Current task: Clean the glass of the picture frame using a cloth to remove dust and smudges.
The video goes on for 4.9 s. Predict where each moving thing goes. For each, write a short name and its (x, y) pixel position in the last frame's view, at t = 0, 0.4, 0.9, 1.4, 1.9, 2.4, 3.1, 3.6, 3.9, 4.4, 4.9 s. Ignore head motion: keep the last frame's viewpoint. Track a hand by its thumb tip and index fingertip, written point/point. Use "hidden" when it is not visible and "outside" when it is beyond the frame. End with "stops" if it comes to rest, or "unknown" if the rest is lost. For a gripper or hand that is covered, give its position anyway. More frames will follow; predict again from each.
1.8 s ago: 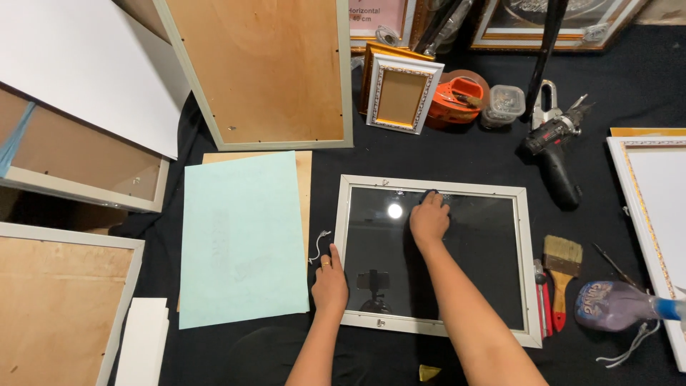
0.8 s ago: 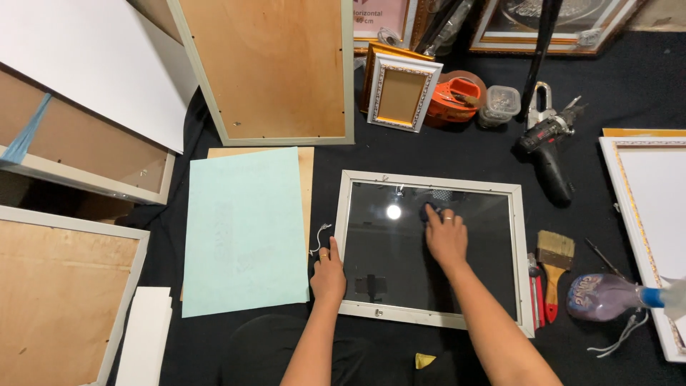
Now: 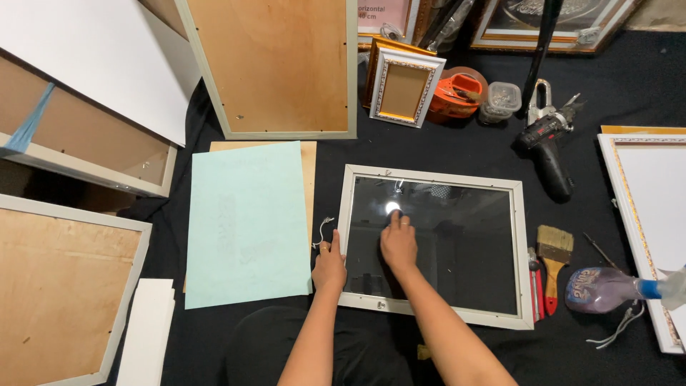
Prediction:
dark blue cloth: (394, 219) (365, 234) (435, 261) (437, 256) (340, 249) (396, 255) (422, 258) (350, 258) (434, 269) (456, 276) (343, 262)
left hand: (342, 257)/(334, 233) (339, 258)/(331, 235) (331, 261)/(327, 240) (456, 269)/(452, 262) (344, 257)/(346, 255) (401, 268)/(404, 266) (425, 270)/(427, 269) (356, 266)/(356, 261) (444, 279)/(444, 277) (459, 288)/(460, 291) (351, 269)/(348, 268)
right hand: (388, 227)/(395, 212) (362, 249)/(361, 230) (437, 266)/(437, 242) (509, 276)/(506, 273) (511, 280)/(527, 267) (500, 279)/(503, 261) (505, 276)/(511, 257) (501, 274)/(508, 254) (499, 275)/(505, 254) (505, 275)/(510, 253) (507, 271)/(512, 250)

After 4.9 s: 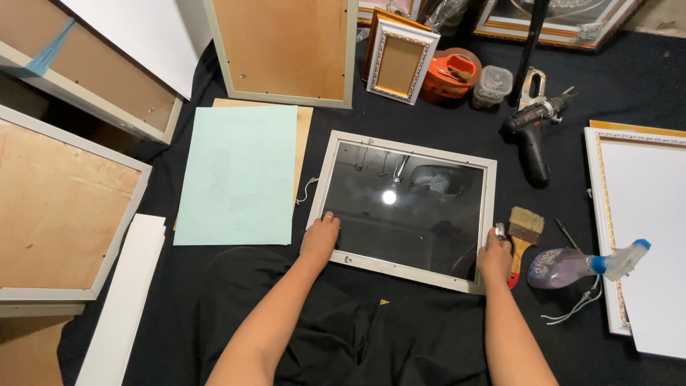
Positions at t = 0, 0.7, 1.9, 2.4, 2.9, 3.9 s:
dark blue cloth: (329, 221) (434, 251) (450, 259) (403, 253) (345, 242) (443, 244)
left hand: (336, 228)/(333, 227) (447, 254)/(446, 258) (464, 271)/(465, 277) (416, 268)/(416, 272) (348, 249)/(348, 252) (459, 237)/(454, 233)

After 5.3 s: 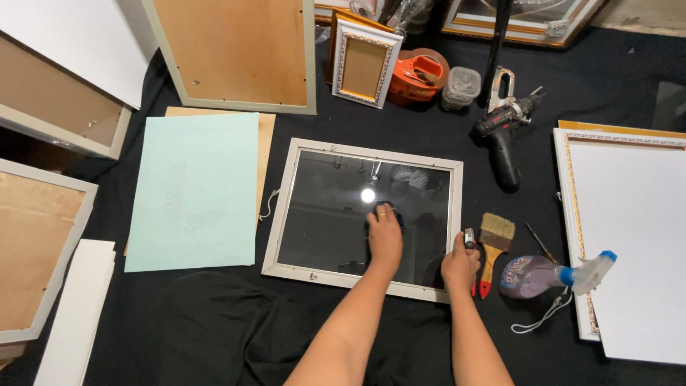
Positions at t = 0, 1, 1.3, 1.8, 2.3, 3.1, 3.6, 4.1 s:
dark blue cloth: (386, 213) (297, 191) (340, 191) (435, 205) (313, 180) (331, 163) (425, 180) (427, 203)
left hand: (388, 221)/(386, 206) (295, 196)/(298, 186) (341, 198)/(339, 186) (440, 206)/(444, 200) (315, 186)/(320, 177) (334, 167)/(333, 158) (432, 180)/(434, 172) (437, 207)/(444, 201)

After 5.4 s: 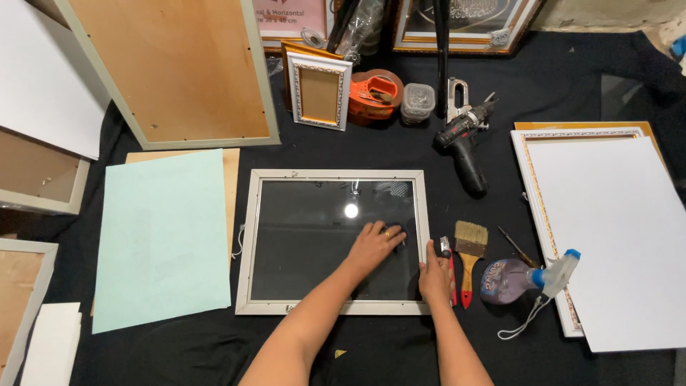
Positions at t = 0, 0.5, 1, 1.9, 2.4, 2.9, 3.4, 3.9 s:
dark blue cloth: (386, 234) (377, 191) (362, 267) (346, 186) (339, 229) (337, 277) (334, 189) (321, 223)
left hand: (395, 240)/(402, 236) (380, 196)/(390, 190) (368, 277)/(379, 269) (348, 191)/(356, 187) (342, 237)/(351, 232) (340, 281)/(348, 278) (333, 200)/(343, 188) (315, 231)/(332, 219)
right hand: (423, 263)/(430, 242) (426, 263)/(432, 242) (427, 263)/(434, 241) (432, 260)/(438, 239) (434, 261)/(440, 240) (438, 262)/(444, 241) stops

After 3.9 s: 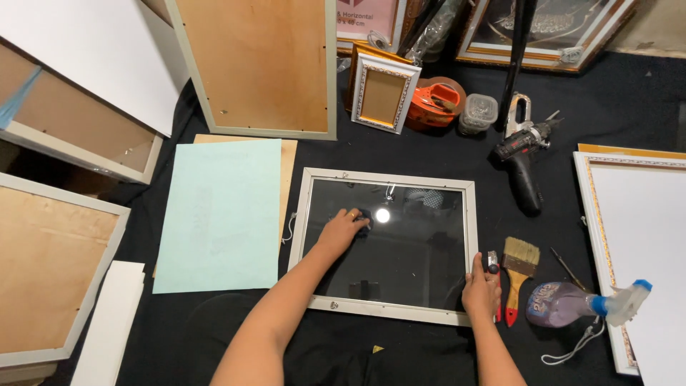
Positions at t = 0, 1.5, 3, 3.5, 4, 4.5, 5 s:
dark blue cloth: (357, 223) (334, 223) (329, 227) (318, 257) (340, 194) (343, 284) (366, 212)
left hand: (351, 230)/(368, 220) (324, 230)/(341, 217) (321, 233)/(332, 214) (314, 264)/(322, 243) (337, 197)/(345, 179) (339, 290)/(357, 277) (363, 218)/(377, 207)

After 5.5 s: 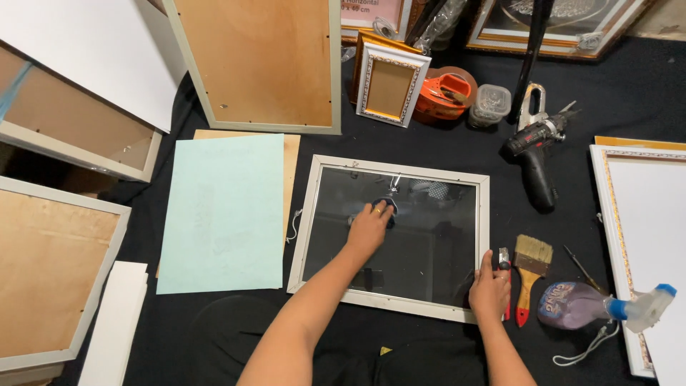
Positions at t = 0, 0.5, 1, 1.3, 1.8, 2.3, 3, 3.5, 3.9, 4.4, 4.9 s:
dark blue cloth: (381, 212) (388, 268) (395, 185) (408, 235) (422, 272) (422, 188) (439, 274) (439, 190) (446, 258) (442, 280) (453, 191)
left hand: (380, 222)/(392, 205) (389, 273)/(405, 268) (397, 191)/(408, 176) (415, 243)/(424, 237) (432, 279)/(438, 276) (433, 194)/(435, 186) (448, 281)/(454, 278) (448, 193)/(448, 188) (459, 266)/(467, 262) (451, 287)/(459, 285) (458, 197)/(467, 189)

